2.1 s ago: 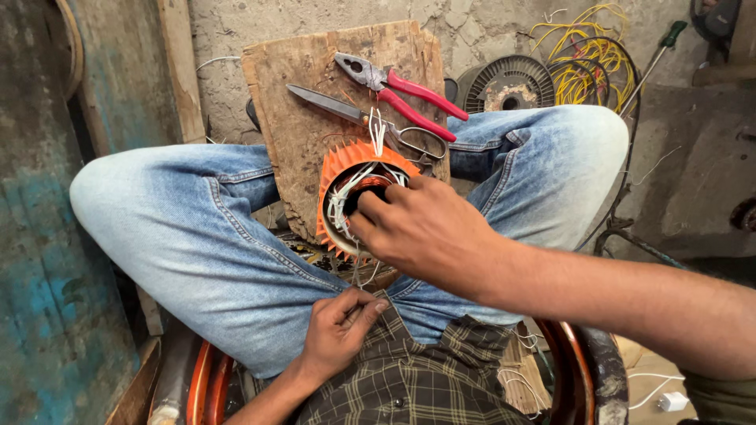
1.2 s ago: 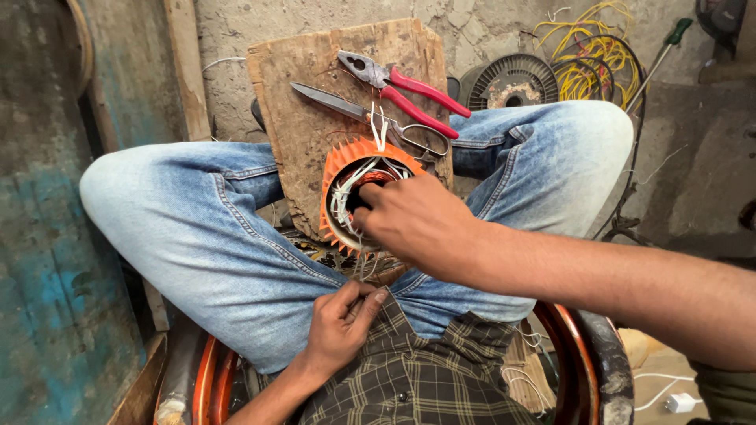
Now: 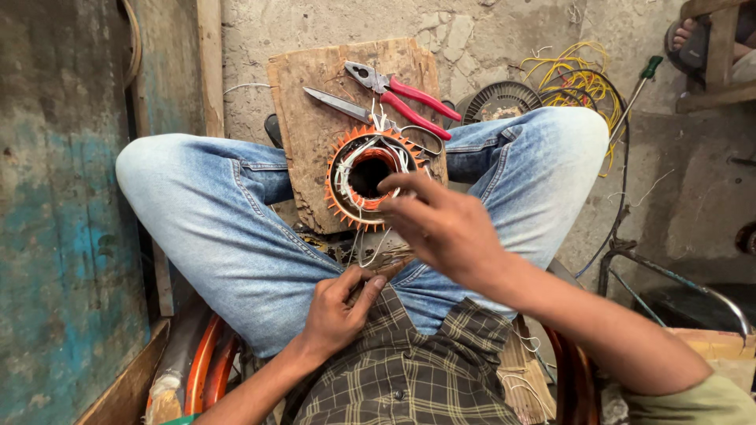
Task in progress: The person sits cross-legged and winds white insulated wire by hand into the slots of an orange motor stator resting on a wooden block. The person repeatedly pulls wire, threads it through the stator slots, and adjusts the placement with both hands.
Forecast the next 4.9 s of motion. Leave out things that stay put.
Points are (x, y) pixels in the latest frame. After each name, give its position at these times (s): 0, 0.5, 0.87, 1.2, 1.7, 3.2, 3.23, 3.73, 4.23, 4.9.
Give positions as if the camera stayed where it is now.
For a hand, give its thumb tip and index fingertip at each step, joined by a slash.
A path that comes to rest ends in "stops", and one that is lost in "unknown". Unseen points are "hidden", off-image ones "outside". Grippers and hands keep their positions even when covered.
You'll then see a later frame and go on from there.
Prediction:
white binding cord: (367, 260) (365, 259) (364, 261) (367, 261) (370, 260) (368, 259) (368, 259) (368, 259) (371, 260) (389, 245)
right hand: (391, 226)/(385, 211) (361, 227)/(367, 203) (388, 222)/(372, 207) (384, 243)/(374, 215) (399, 244)/(378, 217) (385, 191)/(371, 186) (386, 191)/(372, 186) (393, 229)/(380, 208) (401, 232)/(381, 215) (515, 218)/(502, 215)

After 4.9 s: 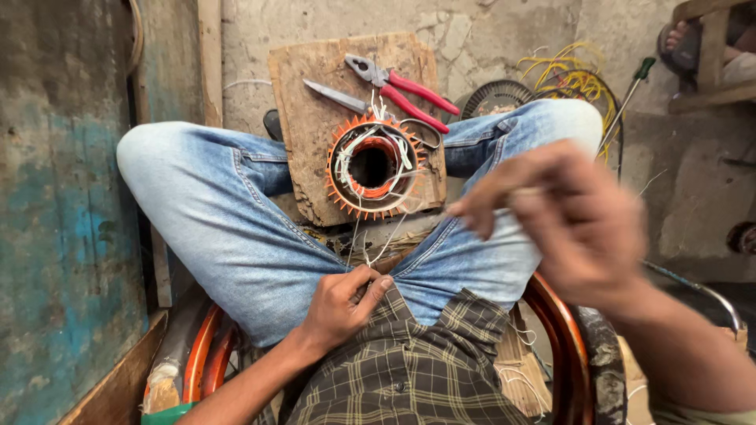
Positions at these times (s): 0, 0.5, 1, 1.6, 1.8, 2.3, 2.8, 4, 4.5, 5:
white binding cord: (393, 233) (466, 201) (469, 197) (374, 224) (357, 237) (378, 258) (385, 248) (398, 260) (407, 268) (393, 252)
left hand: (389, 283)/(383, 284) (386, 282)/(379, 260) (375, 275)/(377, 251) (363, 271)/(354, 245) (359, 262)/(336, 227) (395, 273)/(390, 265) (419, 297)/(407, 282) (423, 298)/(413, 289) (421, 307)/(432, 291) (420, 286)/(404, 255)

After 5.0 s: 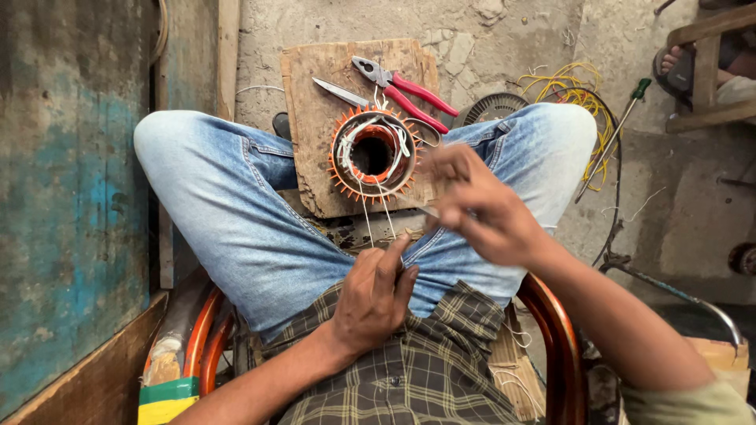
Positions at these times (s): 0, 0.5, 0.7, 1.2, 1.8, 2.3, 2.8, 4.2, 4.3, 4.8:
white binding cord: (392, 230) (414, 260) (415, 275) (399, 276) (443, 210) (454, 231) (441, 211) (449, 209) (451, 209) (449, 217)
left hand: (417, 270)/(403, 234) (409, 248)/(406, 225) (448, 314)/(438, 313) (433, 352)/(425, 340) (357, 200)/(367, 160) (356, 193)/(366, 172) (357, 200)/(365, 168) (387, 198)/(382, 163) (382, 191)/(382, 165) (382, 200)/(383, 171)
right hand: (438, 222)/(433, 229) (500, 323)/(491, 343) (568, 297)/(543, 335) (382, 243)/(391, 250) (379, 103)/(378, 135) (394, 190)/(395, 218) (372, 98)/(381, 132) (402, 238)/(416, 253) (405, 220)/(414, 245) (387, 240)/(403, 260)

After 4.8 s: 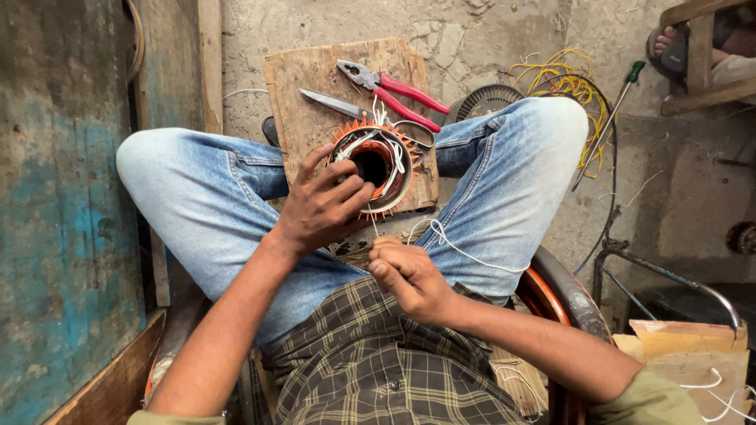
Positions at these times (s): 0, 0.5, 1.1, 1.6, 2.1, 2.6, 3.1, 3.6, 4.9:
white binding cord: (437, 231) (439, 232) (441, 229) (440, 231) (432, 262) (407, 276) (399, 242) (401, 219) (422, 247)
left hand: (371, 214)/(370, 185) (363, 222)/(366, 181) (354, 213)/(364, 184) (366, 225)/(363, 180) (381, 310)/(388, 281) (390, 302)/(382, 305) (357, 229)/(348, 199) (360, 223)/(362, 184) (371, 288)/(377, 274)
right hand: (376, 260)/(394, 278) (361, 274)/(387, 277) (347, 280)/(382, 280) (356, 284)/(387, 283) (382, 343)/(386, 324) (427, 266)/(427, 252) (367, 189)/(358, 186) (352, 141)/(350, 147) (408, 338)/(403, 325)

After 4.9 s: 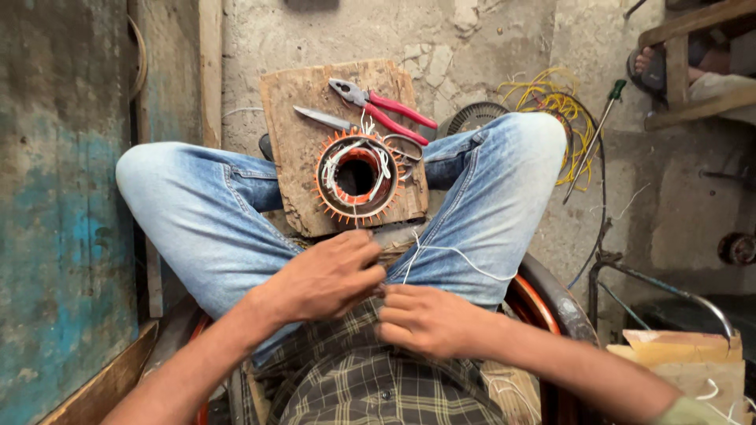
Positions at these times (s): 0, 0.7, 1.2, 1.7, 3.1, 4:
white binding cord: (417, 249) (517, 251) (413, 257) (424, 265) (432, 241) (434, 229)
left hand: (367, 290)/(372, 276) (389, 284)/(372, 284) (401, 290)/(396, 245) (396, 280)/(402, 269) (395, 279)/(395, 262) (392, 282)/(393, 280)

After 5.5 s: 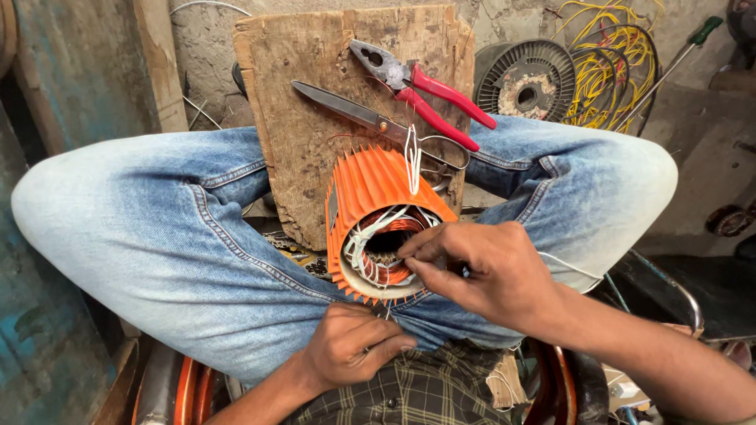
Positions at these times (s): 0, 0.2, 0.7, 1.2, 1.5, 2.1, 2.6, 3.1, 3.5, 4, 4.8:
white binding cord: (520, 253) (524, 251) (529, 252) (537, 258) (539, 258) (518, 243) (518, 249) (409, 304) (404, 306) (482, 307) (458, 308)
left hand: (413, 344)/(400, 341) (411, 344)/(398, 341) (414, 348)/(396, 344) (415, 350)/(396, 347) (416, 350)/(396, 347) (413, 349)/(394, 344) (412, 343)/(398, 335) (415, 340)/(399, 336) (416, 339)/(399, 333) (410, 352)/(415, 325) (397, 338)/(399, 333)
right hand: (415, 268)/(429, 261) (416, 269)/(419, 257) (418, 275)/(418, 256) (416, 277)/(415, 257) (415, 274)/(414, 259) (428, 294)/(413, 265) (401, 269)/(400, 254) (399, 262)/(406, 258) (406, 259)/(415, 255) (440, 376)/(431, 361) (441, 359)/(443, 349)

